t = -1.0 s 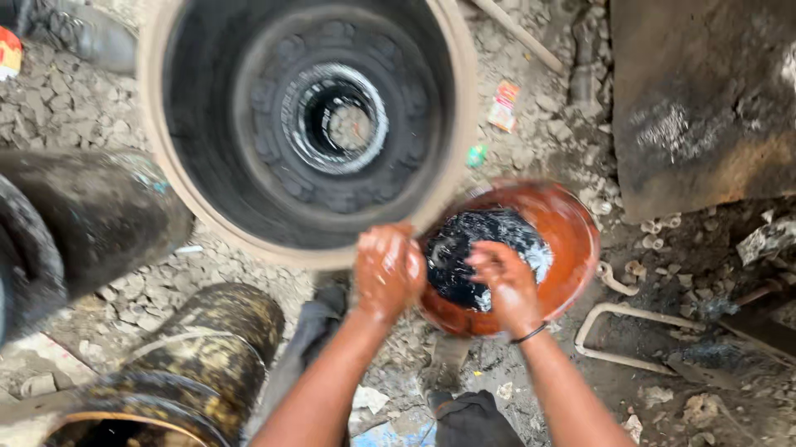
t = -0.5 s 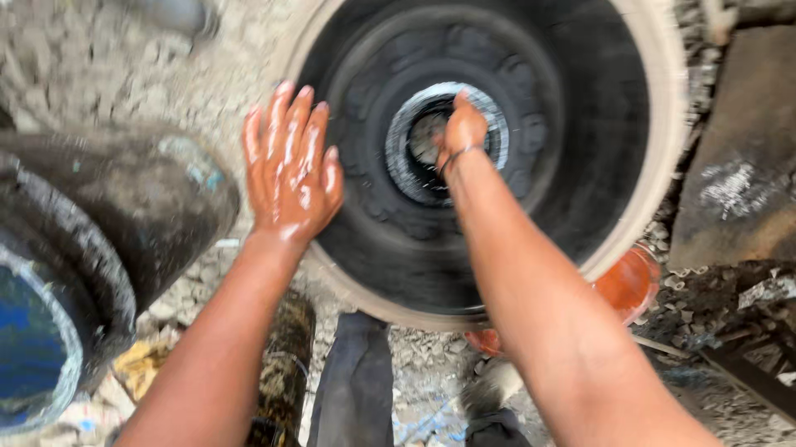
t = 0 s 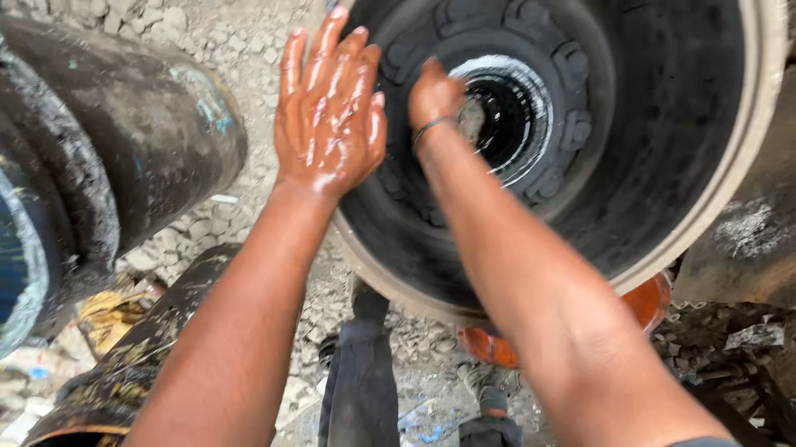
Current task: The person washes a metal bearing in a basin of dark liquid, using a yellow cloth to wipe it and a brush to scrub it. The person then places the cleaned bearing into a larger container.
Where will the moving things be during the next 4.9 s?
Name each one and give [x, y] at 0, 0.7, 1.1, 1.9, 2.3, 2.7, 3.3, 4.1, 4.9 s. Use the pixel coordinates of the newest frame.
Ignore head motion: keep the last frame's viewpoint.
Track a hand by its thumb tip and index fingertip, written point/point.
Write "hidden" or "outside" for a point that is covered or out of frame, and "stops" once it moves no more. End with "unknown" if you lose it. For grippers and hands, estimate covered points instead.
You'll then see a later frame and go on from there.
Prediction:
left hand: [377, 102]/[372, 55] [385, 115]/[383, 76] [365, 189]/[354, 152] [194, 361]/[185, 338] [172, 336]/[195, 326] [185, 373]/[207, 366] [423, 249]/[384, 232] [430, 229]/[399, 204] [488, 272]/[486, 255]
right hand: [432, 65]/[443, 86] [483, 225]/[483, 185] [552, 231]/[534, 223] [163, 379]/[141, 344] [283, 381]/[251, 336] [625, 233]/[618, 187] [558, 92]/[549, 45] [529, 93]/[524, 89] [220, 400]/[176, 354]

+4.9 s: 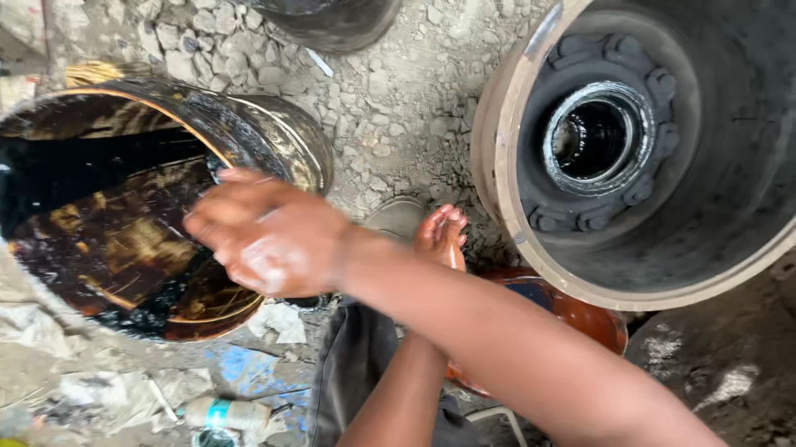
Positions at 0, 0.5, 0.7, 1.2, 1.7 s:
left hand: [449, 219]/[444, 207] [426, 235]/[425, 218] [431, 222]/[404, 207] [539, 194]/[534, 181] [521, 189]/[516, 182]
right hand: [230, 271]/[180, 217] [338, 274]/[296, 229] [560, 169]/[538, 145] [535, 116]/[527, 113] [478, 142]/[467, 140]

